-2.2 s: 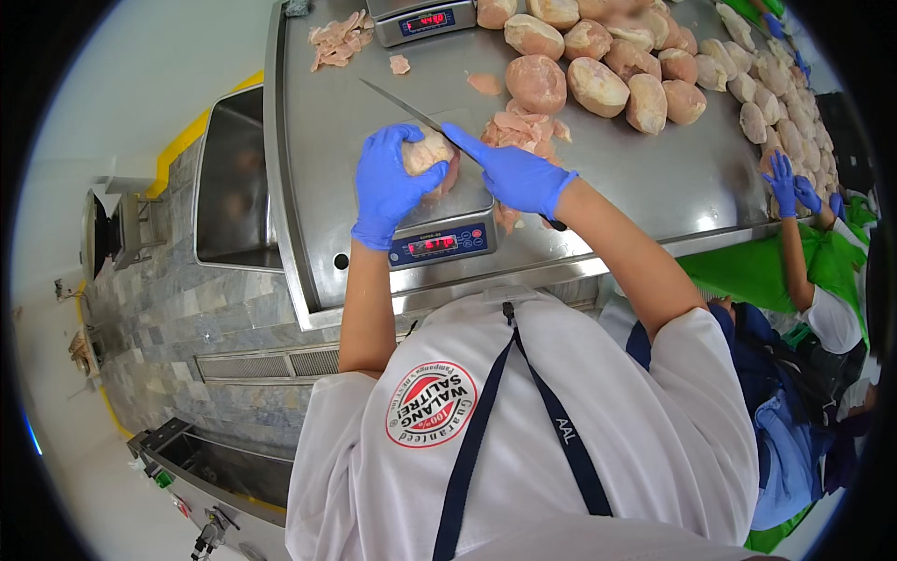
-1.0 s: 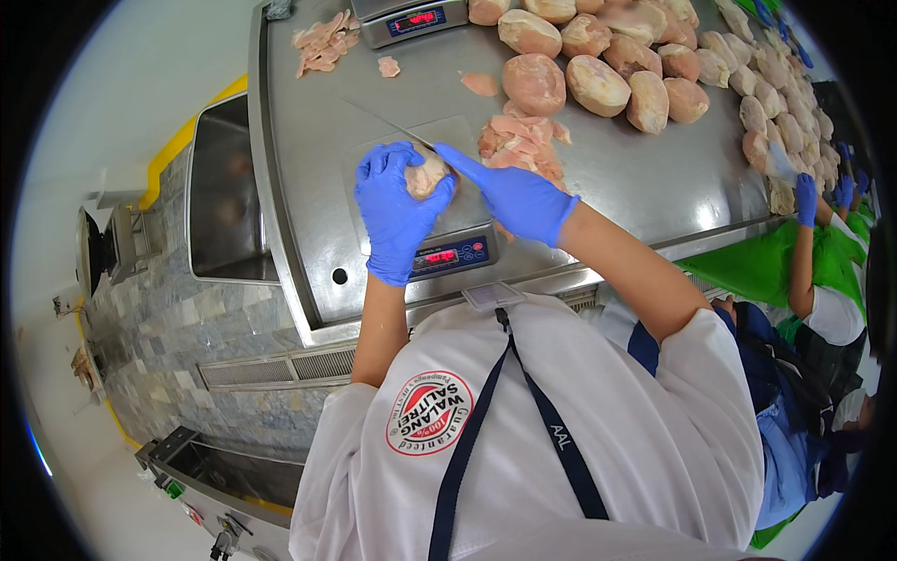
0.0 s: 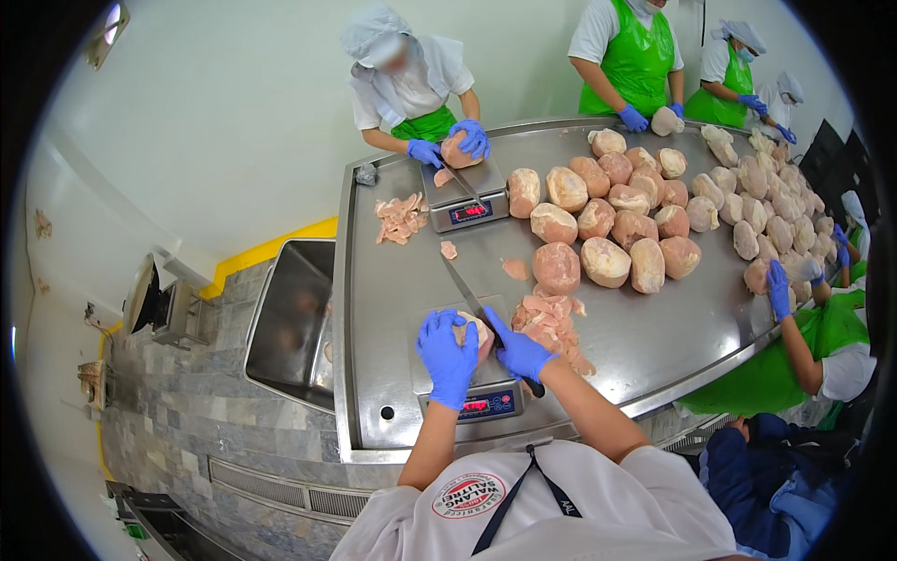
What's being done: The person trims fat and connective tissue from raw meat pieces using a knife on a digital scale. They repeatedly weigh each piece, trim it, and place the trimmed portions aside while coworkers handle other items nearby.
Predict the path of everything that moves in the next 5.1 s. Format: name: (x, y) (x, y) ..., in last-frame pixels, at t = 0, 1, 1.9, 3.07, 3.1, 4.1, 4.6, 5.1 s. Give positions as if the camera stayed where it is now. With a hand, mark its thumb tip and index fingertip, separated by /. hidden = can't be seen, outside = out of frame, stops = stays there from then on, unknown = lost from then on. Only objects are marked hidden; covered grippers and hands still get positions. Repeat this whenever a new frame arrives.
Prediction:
long black-handled knife: (484, 314) (491, 338) (478, 320) (476, 324) (475, 322) (566, 303) (476, 361) (444, 319)
round chunk of raw meat: (471, 338) (467, 359) (462, 351) (458, 351) (458, 349) (444, 349) (464, 342) (461, 342)
left hand: (471, 326)/(456, 323) (470, 342)/(460, 332) (462, 335)/(450, 325) (451, 332)/(444, 324) (450, 332)/(443, 324) (416, 333)/(392, 310) (478, 357)/(456, 319) (479, 364)/(456, 325)
right hand: (499, 353)/(486, 307) (508, 381)/(503, 336) (510, 368)/(488, 323) (497, 355)/(481, 313) (493, 352)/(478, 311) (563, 332)/(576, 300) (504, 388)/(522, 348) (466, 345)/(480, 322)

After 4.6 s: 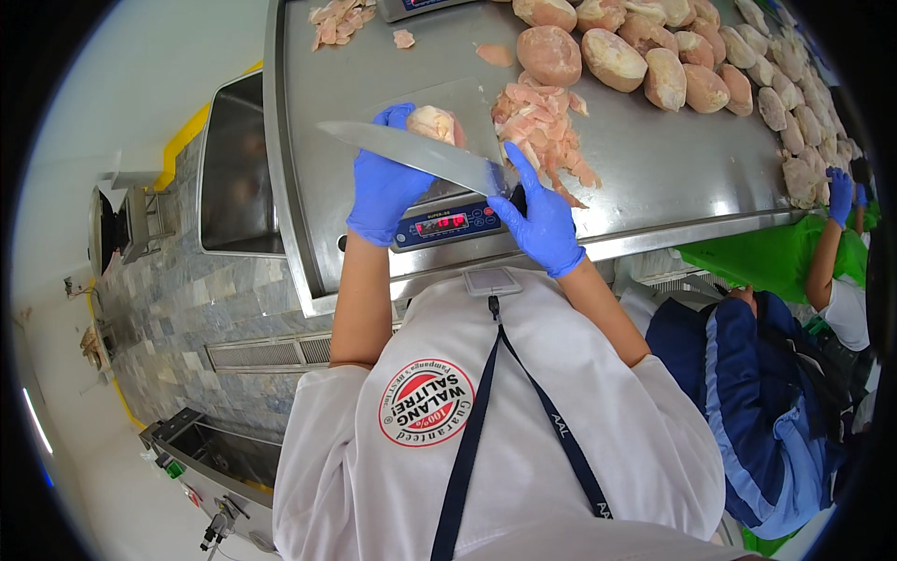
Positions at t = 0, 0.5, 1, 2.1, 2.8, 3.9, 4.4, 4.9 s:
long black-handled knife: (448, 164) (399, 111) (452, 150) (497, 138) (434, 107) (486, 108) (453, 118) (460, 117)
left hand: (452, 157)/(417, 110) (454, 167)/(418, 119) (456, 171)/(398, 123) (460, 158)/(394, 107) (462, 159)/(409, 107) (440, 145)/(393, 98) (450, 134)/(412, 103) (437, 118)/(398, 105)
right hand: (490, 200)/(513, 146) (433, 142)/(451, 112) (499, 186)/(509, 137) (559, 213)/(527, 161) (509, 180)/(455, 131) (524, 176)/(504, 111) (477, 160)/(459, 102) (499, 186)/(478, 120)

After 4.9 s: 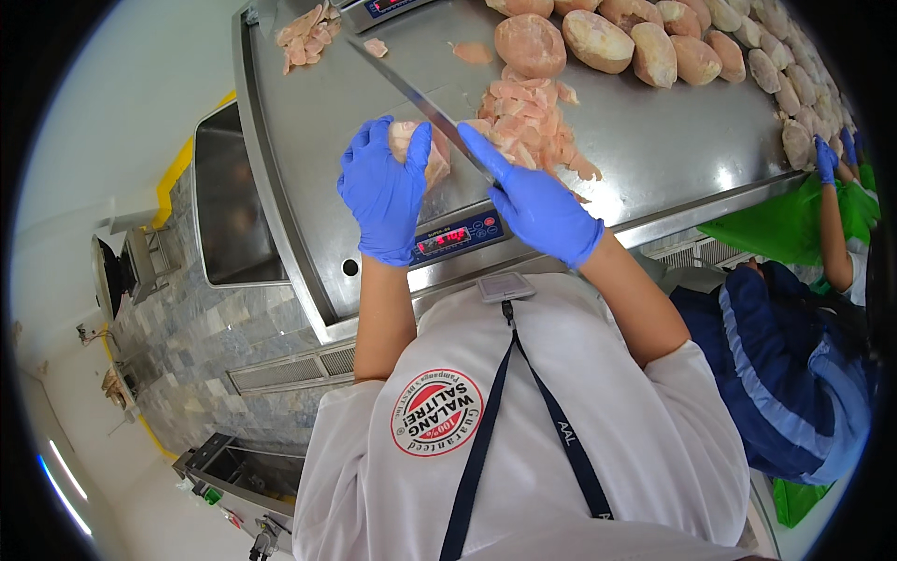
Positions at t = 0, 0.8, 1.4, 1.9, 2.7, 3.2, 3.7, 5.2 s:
long black-handled knife: (448, 129) (451, 125) (478, 146) (460, 152) (551, 118) (445, 155) (419, 111) (478, 100)
round chunk of raw meat: (416, 153) (421, 145) (419, 142) (425, 147) (415, 164) (425, 145) (426, 155) (422, 181)
left hand: (425, 133)/(382, 124) (426, 121)/(395, 114) (420, 118)/(385, 110) (425, 124)/(392, 117) (380, 159)/(343, 131) (463, 166)/(410, 123) (447, 167)/(405, 115) (447, 231)/(421, 180)
right hand: (498, 194)/(467, 130) (488, 202)/(467, 132) (493, 190)/(485, 126) (468, 189)/(463, 128) (559, 145)/(568, 102) (492, 186)/(513, 138) (447, 123)/(438, 103) (464, 132)/(456, 110)

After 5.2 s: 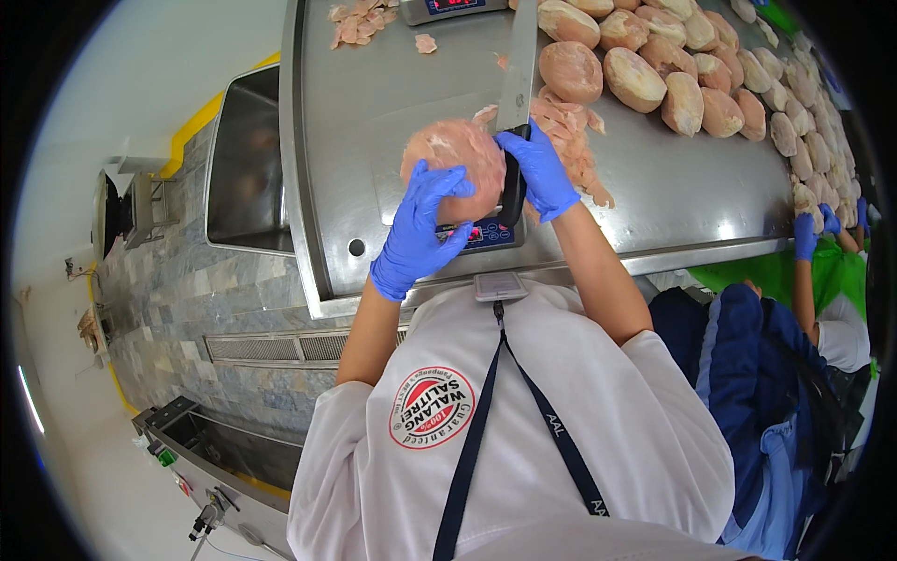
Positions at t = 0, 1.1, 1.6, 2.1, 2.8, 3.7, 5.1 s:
long black-handled knife: (517, 109) (485, 170) (455, 131) (474, 139) (442, 153) (481, 192) (514, 109)
round chunk of raw meat: (453, 171) (456, 163) (458, 161) (464, 168) (463, 160) (461, 167) (466, 184)
left hand: (465, 226)/(454, 169) (443, 152)/(421, 128) (445, 146)/(428, 121) (442, 135)/(426, 117) (466, 152)/(449, 113) (462, 159)/(455, 123) (448, 202)/(405, 165)
right hand: (499, 136)/(494, 115) (518, 211)/(535, 162) (498, 181)/(509, 140) (507, 185)/(520, 132) (482, 195)/(510, 133) (505, 226)/(523, 165) (522, 153)/(533, 115)

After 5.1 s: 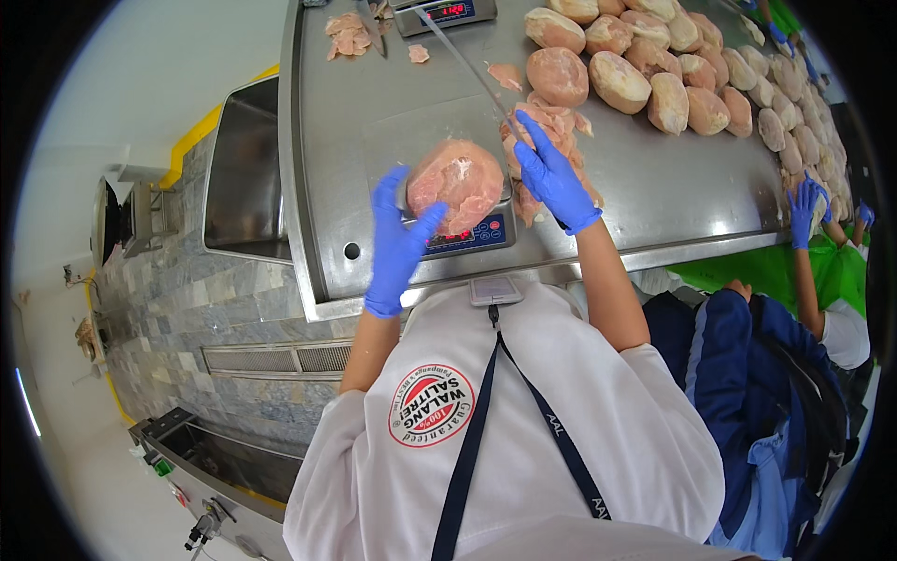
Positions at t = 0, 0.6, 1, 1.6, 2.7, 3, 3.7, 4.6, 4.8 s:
long black-handled knife: (502, 112) (432, 193) (405, 164) (412, 139) (442, 140) (450, 117) (507, 157) (566, 85) (552, 92)
round chunk of raw meat: (455, 185) (433, 186) (427, 169) (428, 151) (437, 163) (443, 164) (427, 152) stops
left hand: (438, 201)/(397, 167) (419, 178)/(414, 145) (423, 169)/(392, 138) (446, 174)/(409, 114) (441, 179)/(413, 122) (447, 190)/(424, 121) (370, 172)/(354, 143) (341, 201)/(333, 182) (353, 200)/(353, 187)
right hand: (509, 153)/(520, 118) (485, 204)/(467, 153) (449, 202)/(449, 150) (438, 172)/(446, 119) (480, 175)/(477, 133) (468, 146)/(462, 130) (525, 174)/(522, 157) (524, 108)/(556, 82) (519, 109)/(548, 80)

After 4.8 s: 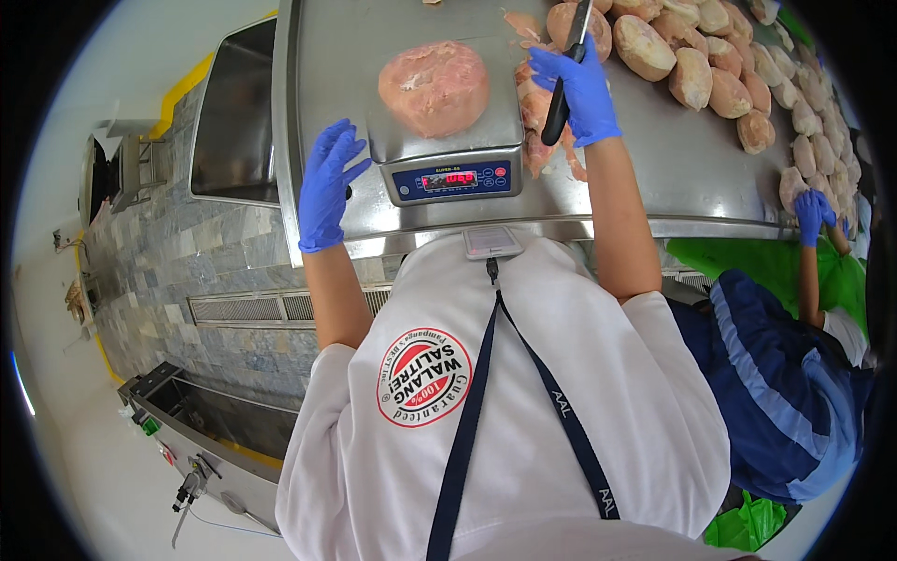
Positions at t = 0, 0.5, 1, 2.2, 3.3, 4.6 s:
long black-handled knife: (576, 42) (524, 50) (535, 30) (520, 49) (464, 54) (482, 72)
round chunk of raw meat: (433, 88) (436, 89) (445, 94) (438, 117) (447, 90) (452, 86)
left hand: (349, 133)/(350, 121) (397, 102)/(401, 101) (433, 126)/(409, 81) (422, 124)/(386, 103) (471, 95)/(422, 54) (474, 96)/(435, 58)
right hand: (539, 53)/(571, 31) (500, 77)/(528, 45) (497, 58)/(504, 27) (500, 90)/(511, 52) (507, 115)/(478, 58) (504, 115)/(497, 66)

